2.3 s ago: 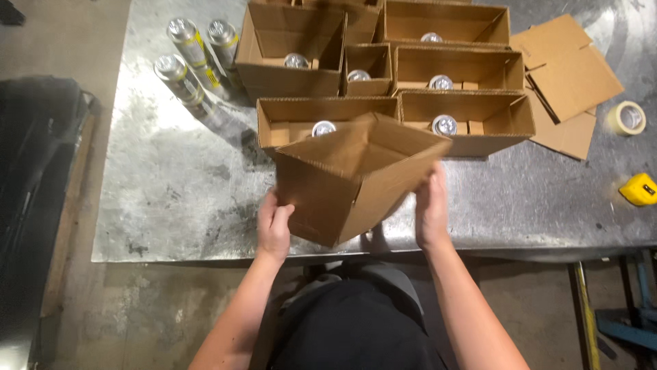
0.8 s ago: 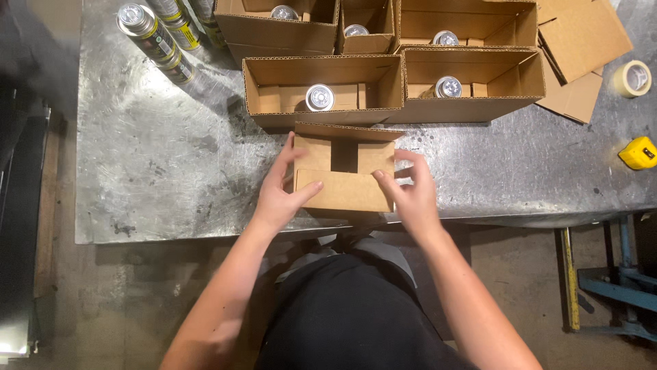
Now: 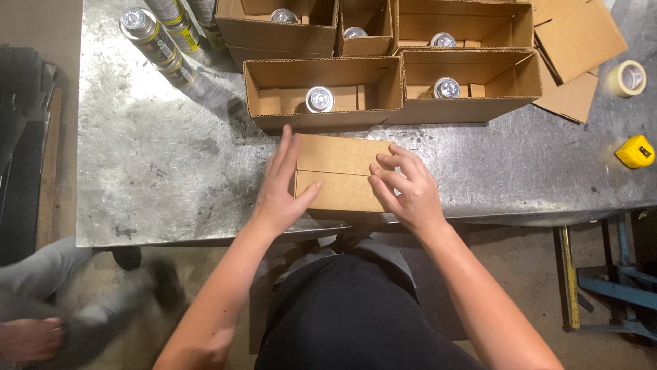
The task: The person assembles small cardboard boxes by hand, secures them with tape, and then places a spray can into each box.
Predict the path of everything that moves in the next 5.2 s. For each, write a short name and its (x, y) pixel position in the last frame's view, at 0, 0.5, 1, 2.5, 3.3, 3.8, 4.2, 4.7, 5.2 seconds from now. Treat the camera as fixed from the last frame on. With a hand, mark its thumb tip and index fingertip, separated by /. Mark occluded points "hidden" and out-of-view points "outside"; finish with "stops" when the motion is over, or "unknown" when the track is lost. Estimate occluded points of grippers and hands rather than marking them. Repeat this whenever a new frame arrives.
small cardboard box: (342, 175) (349, 179) (456, 166) (504, 186) (425, 182) (389, 180) (403, 175) (408, 178) (408, 177)
strip of masking tape: hidden outside hidden outside outside (420, 166) (403, 174) (415, 181) (411, 178)
left hand: (320, 183)/(304, 136) (329, 217)/(353, 174) (436, 199)/(456, 158) (488, 216)/(514, 177) (411, 216)/(430, 177) (399, 220)/(395, 197) (405, 218)/(404, 159) (390, 178)/(404, 151) (389, 176)/(402, 150)
right hand: (370, 177)/(371, 172) (374, 183)/(372, 177) (488, 258)/(493, 247) outside (525, 213)/(523, 178) (419, 176)/(422, 159) (404, 185)/(404, 165) (451, 202)/(452, 179) (450, 179)/(462, 168)

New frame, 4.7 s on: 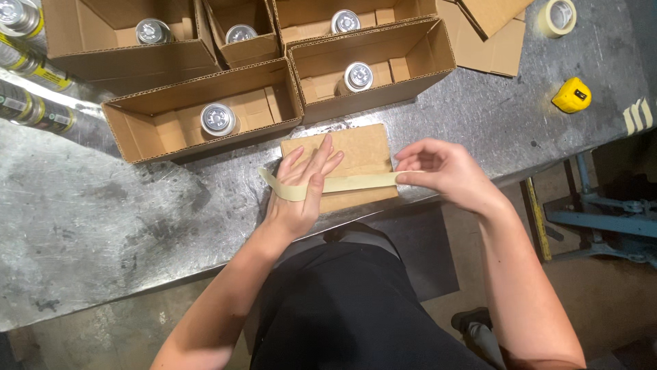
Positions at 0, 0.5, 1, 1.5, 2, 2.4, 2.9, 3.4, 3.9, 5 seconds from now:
strip of masking tape: (328, 185) (329, 179) (325, 178) (323, 181) (314, 179) (314, 175) (319, 173) (332, 170) (340, 168) (345, 166)
left hand: (316, 175)/(330, 136) (316, 172)/(328, 136) (317, 171)/(330, 136) (316, 171)/(324, 144) (305, 168)/(315, 152) (304, 165)/(314, 148) (300, 166)/(301, 150) (293, 166)/(293, 153) (266, 185)/(260, 174) (318, 167)/(290, 164)
right hand: (396, 186)/(393, 157) (397, 153)/(409, 137) (393, 164)/(395, 153) (376, 173)/(389, 147) (386, 159)/(383, 143) (386, 152)/(386, 143) (384, 149)/(385, 134) (386, 149)/(387, 135) (387, 150)/(388, 136) (397, 149)/(389, 140)

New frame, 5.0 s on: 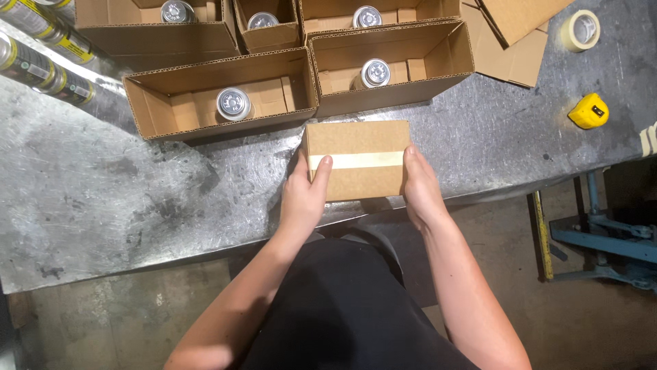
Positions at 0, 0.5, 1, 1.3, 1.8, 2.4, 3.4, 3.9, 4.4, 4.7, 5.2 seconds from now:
small cardboard box: (357, 160) (358, 163) (365, 161) (368, 165) (279, 208) (194, 199) (160, 201) (160, 203) (189, 195) (128, 204) (58, 159)
yellow-labelled spray can: (25, 61) (25, 61) (25, 61) (25, 61) (25, 61) (25, 61) (159, 201) (221, 188) (212, 189) (169, 196) (106, 155)
left hand: (331, 158)/(303, 155) (327, 157)/(302, 152) (326, 154)/(312, 152) (330, 157)/(312, 154) (258, 273)/(237, 232) (100, 218)/(122, 219) (176, 224)/(143, 189) (226, 200)/(215, 183) (146, 261)/(129, 227) (164, 245)/(144, 225) (134, 216)/(106, 212)
right hand: (410, 148)/(402, 139) (406, 152)/(395, 149) (404, 155)/(391, 154) (403, 143)/(403, 145) (364, 235)/(366, 178) (251, 222)/(268, 186) (229, 191)/(242, 167) (229, 190)/(246, 171) (267, 214)/(260, 175) (210, 227)/(212, 183) (148, 166)/(165, 139)

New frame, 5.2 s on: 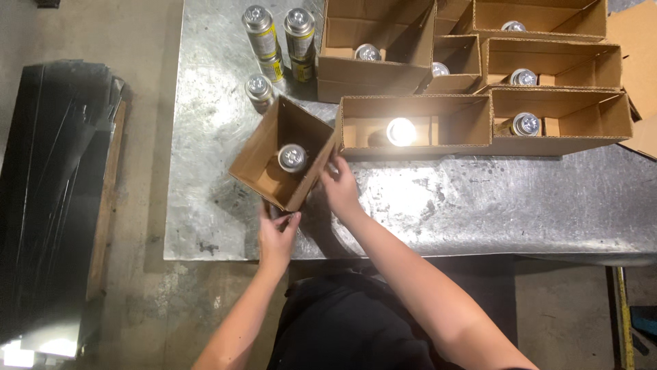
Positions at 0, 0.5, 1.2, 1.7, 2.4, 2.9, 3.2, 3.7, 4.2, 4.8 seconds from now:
small cardboard box: (284, 154) (294, 122) (323, 107) (329, 105) stops
small cardboard box: (634, 57) (634, 57) (634, 57) (634, 57) outside outside (651, 209) (554, 195) (550, 217) (548, 198)
yellow-labelled spray can: (292, 158) (301, 132) (339, 114) stops
left hand: (300, 214)/(270, 206) (292, 167)/(274, 150) (311, 155)/(300, 139) (326, 192)/(310, 181) (422, 239)/(420, 238) (609, 162)/(601, 133) (571, 175)/(583, 149) (490, 185)/(491, 167) (519, 208)/(493, 170) (519, 192)/(517, 179)
right hand: (318, 173)/(330, 153) (365, 244)/(364, 232) (439, 250)/(435, 239) (627, 198)/(633, 198) outside outside outside (616, 234)/(584, 219) (573, 218)/(584, 207) (575, 186)/(585, 174)

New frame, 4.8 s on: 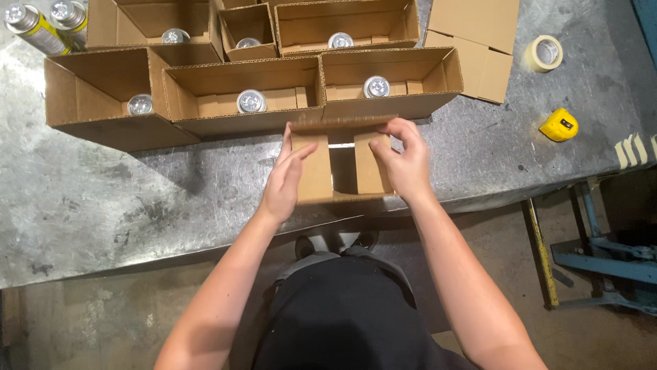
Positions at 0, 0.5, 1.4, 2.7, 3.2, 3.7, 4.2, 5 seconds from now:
small cardboard box: (344, 161) (345, 157) (349, 159) hidden hidden (300, 166) (332, 159) (334, 144)
strip of masking tape: (621, 155) (621, 155) (621, 155) (621, 155) (610, 171) outside outside (328, 157)
left hand: (297, 160)/(314, 147) (330, 176)/(316, 144) (334, 172)/(301, 124) unknown
right hand: (374, 144)/(381, 132) (405, 136)/(388, 133) (374, 157)/(379, 155) (591, 189)/(591, 188) (579, 188)/(577, 185) (653, 176)/(649, 172) (505, 89)/(527, 18) (362, 180)/(347, 154)

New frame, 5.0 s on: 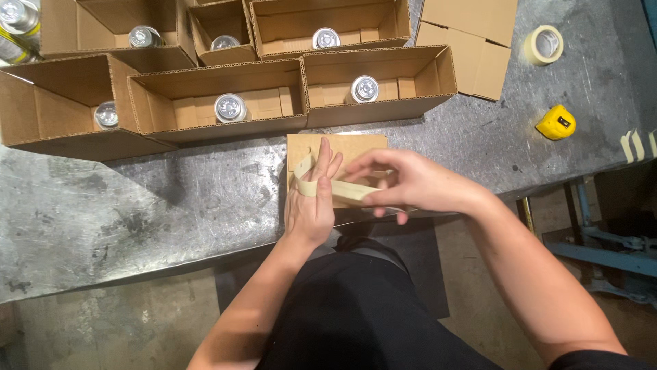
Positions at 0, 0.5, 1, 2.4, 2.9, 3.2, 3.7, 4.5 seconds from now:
strip of masking tape: (331, 188) (340, 179) (338, 179) (335, 181) (310, 178) (308, 170) (303, 168) (301, 166)
left hand: (319, 179)/(321, 139) (315, 177)/(312, 139) (315, 176)/(312, 138) (319, 175)/(317, 137) (309, 169)/(312, 154) (300, 160)/(296, 154) (293, 160)/(287, 153) (291, 157)/(286, 160)
right hand: (366, 205)/(349, 175) (399, 174)/(397, 164) (382, 182)/(382, 185) (342, 200)/(376, 130) (321, 190)/(346, 138) (323, 186)/(341, 139) (322, 184)/(341, 136) (339, 168)/(343, 138)

